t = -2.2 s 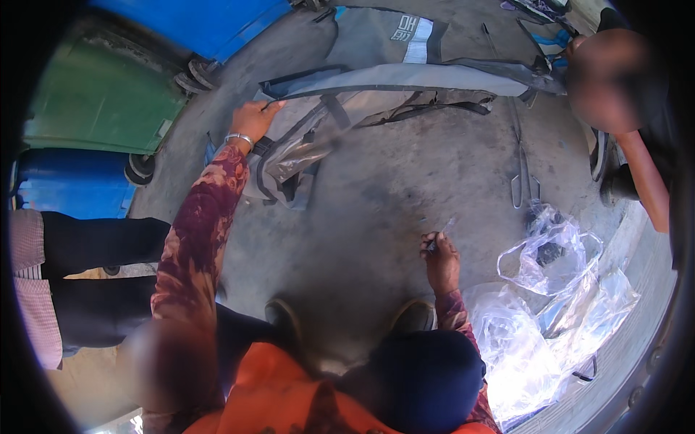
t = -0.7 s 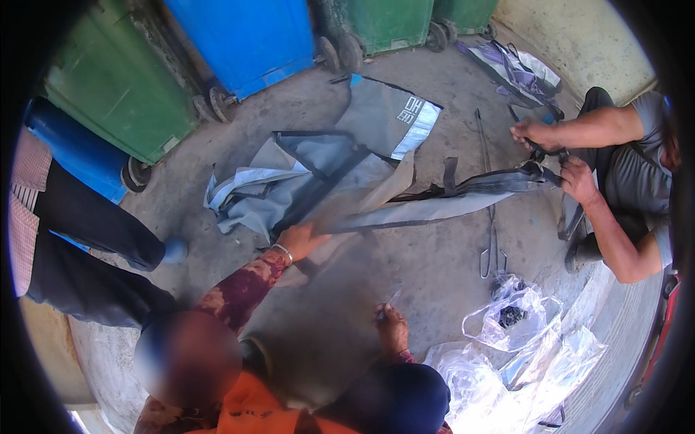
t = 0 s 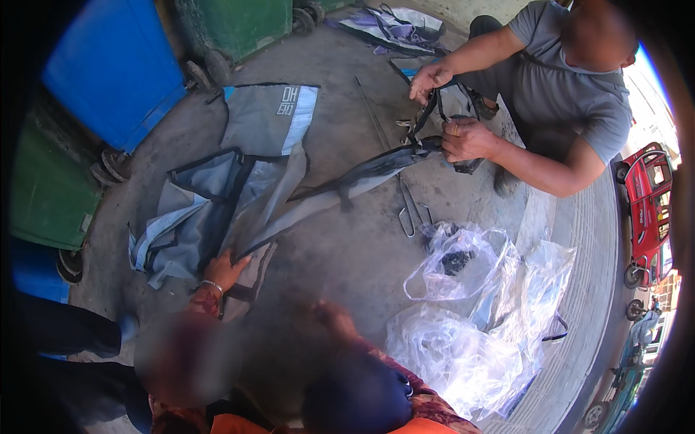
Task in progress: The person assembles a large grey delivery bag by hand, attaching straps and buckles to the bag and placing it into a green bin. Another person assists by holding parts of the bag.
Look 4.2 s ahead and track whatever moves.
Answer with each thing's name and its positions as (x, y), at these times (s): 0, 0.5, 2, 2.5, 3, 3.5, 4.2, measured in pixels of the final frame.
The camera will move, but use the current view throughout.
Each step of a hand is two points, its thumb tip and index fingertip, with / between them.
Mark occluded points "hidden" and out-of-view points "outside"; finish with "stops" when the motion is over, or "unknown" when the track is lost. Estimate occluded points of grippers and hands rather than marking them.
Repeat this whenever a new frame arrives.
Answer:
grey fabric bag with black trim and clear plastic panel: (266, 206) (258, 212) (234, 204) (236, 208) (228, 205) (216, 205) (229, 210)
small flat metal blade: (316, 303) (321, 298) (337, 296) hidden hidden hidden (335, 296)
left hand: (249, 259)/(229, 249) (245, 258)/(225, 248) (146, 223)/(143, 229) (146, 229)/(147, 232) (144, 234)/(146, 233) (128, 242)/(124, 237) (295, 233)/(299, 224)
right hand: (322, 302)/(313, 308) (319, 303)/(313, 308) (335, 305)/(330, 307) (337, 303)/(329, 309) (332, 310)/(325, 314) (336, 303)/(328, 310) (336, 297)/(327, 303)

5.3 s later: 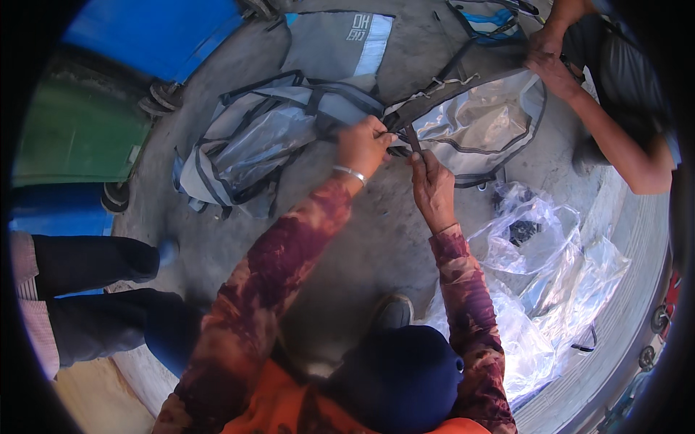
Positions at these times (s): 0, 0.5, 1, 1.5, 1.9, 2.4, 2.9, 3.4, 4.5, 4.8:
small flat metal blade: (414, 141) (405, 140) (400, 146) (389, 140) (388, 145) (407, 103) (449, 114) (446, 135) (443, 147) (447, 154)
left hand: (389, 136)/(386, 134) (390, 139)/(389, 136) (379, 147)/(384, 140) (377, 150)/(383, 145) (361, 149)/(364, 145) (369, 155)/(375, 149) (422, 133)/(419, 128) (433, 142)/(430, 132) (418, 129)/(423, 142) (431, 143)/(431, 149)
right hand: (417, 154)/(413, 160) (410, 155)/(412, 163) (401, 154)/(408, 163) (392, 158)/(397, 165) (392, 155)/(394, 161) (412, 112)/(413, 103) (438, 134)/(445, 126) (438, 138)/(442, 125) (424, 154)/(434, 137) (430, 163)/(435, 151)

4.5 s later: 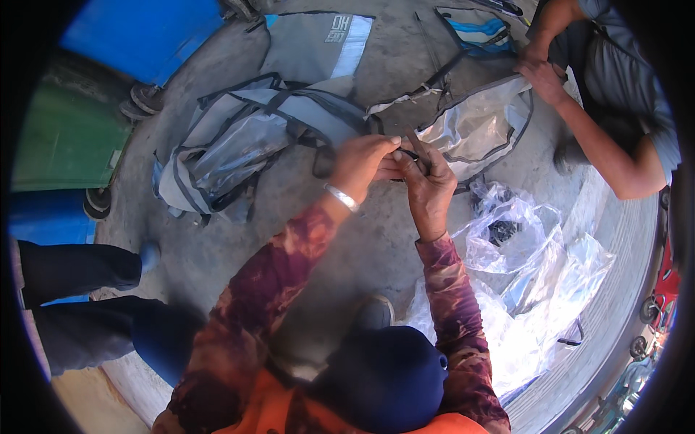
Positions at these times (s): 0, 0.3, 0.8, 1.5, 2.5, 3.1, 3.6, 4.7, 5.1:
grey fabric bag with black trim and clear plastic panel: (299, 128) (301, 124) (304, 128) (309, 131) (315, 125) (274, 118) (274, 118) (244, 131) (267, 208)
small flat metal blade: (419, 150) (423, 157) (445, 168) (447, 181) (451, 151) (425, 188) (385, 224) (371, 224) (313, 214)
left hand: (394, 133)/(399, 145) (407, 147)/(408, 152) (415, 157)/(415, 161) (414, 164)/(410, 165) (421, 157)/(427, 146) (351, 190)/(352, 182) (266, 169)/(265, 137) (200, 188)/(208, 164) (278, 292)/(282, 286)
right hand: (400, 158)/(410, 140) (406, 166)/(411, 154) (431, 175)/(424, 181) (435, 193)/(431, 196) (462, 169)/(451, 173) (433, 202)/(422, 206) (391, 237)/(390, 241) (375, 238)/(374, 243) (326, 202)/(319, 212)

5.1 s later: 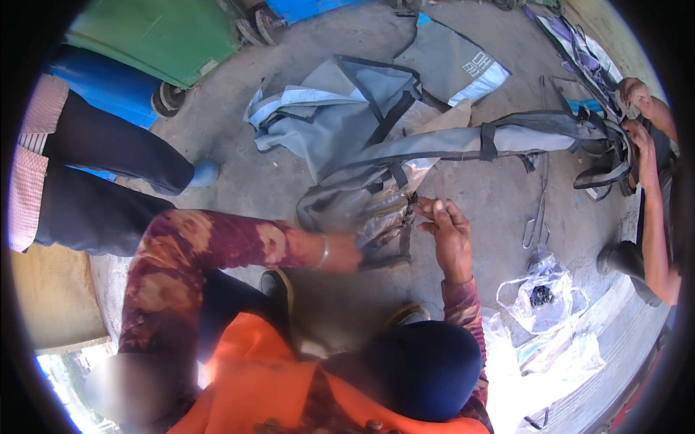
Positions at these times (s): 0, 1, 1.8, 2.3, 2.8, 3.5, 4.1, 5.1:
grey fabric bag with black trim and clear plastic panel: (380, 184) (449, 216) (429, 210) (413, 203) (407, 144) (366, 156) (350, 151) (243, 107)
small flat metal blade: (421, 210) (519, 221) (507, 231) (418, 232) (376, 244) (416, 236) (417, 238) (259, 89)
left hand: (337, 266)/(343, 262) (409, 251)/(410, 236) (394, 232)/(393, 223) (342, 214)/(352, 205) (354, 125)/(364, 119) (348, 216)/(353, 194) (355, 207)/(354, 192) (232, 131)/(235, 124)
right hand: (439, 206)/(426, 211) (516, 237)/(511, 230) (504, 242)/(496, 240) (415, 244)/(410, 242) (404, 246)/(399, 236) (412, 251)/(411, 244) (423, 252)/(423, 246) (272, 93)/(276, 101)

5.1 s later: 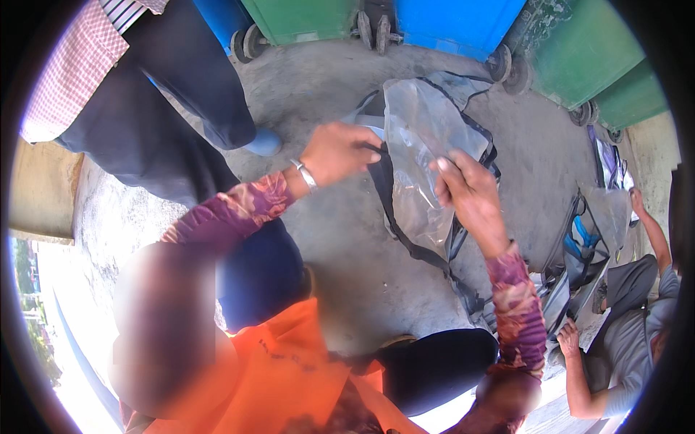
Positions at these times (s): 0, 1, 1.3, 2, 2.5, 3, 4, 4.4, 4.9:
grey fabric bag with black trim and clear plastic panel: (429, 174) (430, 184) (428, 185) (420, 180) (414, 160) (413, 157) (414, 152) (426, 180) (420, 195)
small flat metal blade: (428, 150) (394, 108) (393, 103) (395, 123) (354, 144) (352, 163) (430, 155) (372, 297) hidden
left hand: (374, 159)/(375, 151) (379, 134)/(375, 138) (374, 134)/(377, 138) (372, 145)/(371, 141) (327, 109)/(346, 143) (365, 147)/(360, 159) (379, 122)/(375, 136) (422, 144)/(419, 158) (436, 172)/(433, 186)
right hand: (442, 166)/(434, 168) (394, 125)/(397, 128) (395, 120)/(398, 126) (398, 133)/(394, 149) (363, 146)/(369, 163) (369, 169)/(380, 179) (432, 158)/(427, 164) (378, 297)/(381, 296) (441, 178)/(457, 201)

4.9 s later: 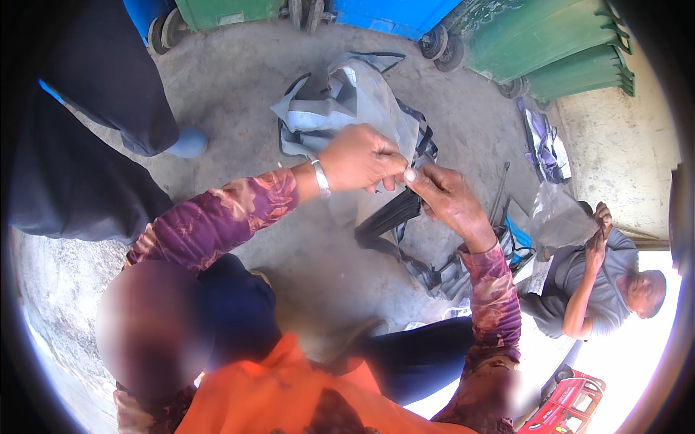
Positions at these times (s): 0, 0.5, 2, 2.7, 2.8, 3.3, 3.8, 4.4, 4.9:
grey fabric bag with black trim and clear plastic panel: (386, 190) (392, 206) (395, 175) (371, 203) (383, 193) (390, 165) (391, 168) (396, 171) (414, 160)
left hand: (402, 165)/(398, 179) (415, 194)/(431, 171) (254, 52)/(247, 54) (278, 23)/(258, 30) (362, 37)/(343, 12) (441, 172)/(433, 165) (454, 194)/(443, 190) (431, 133)/(411, 137) (458, 59)/(433, 62)
right hand: (408, 171)/(422, 191) (418, 204)/(415, 216) (542, 262)/(538, 275) (411, 249)/(417, 241) (435, 220)/(435, 218) (444, 198)/(448, 204) (456, 161)/(463, 159) (493, 155)/(490, 164) (482, 170)/(472, 182)

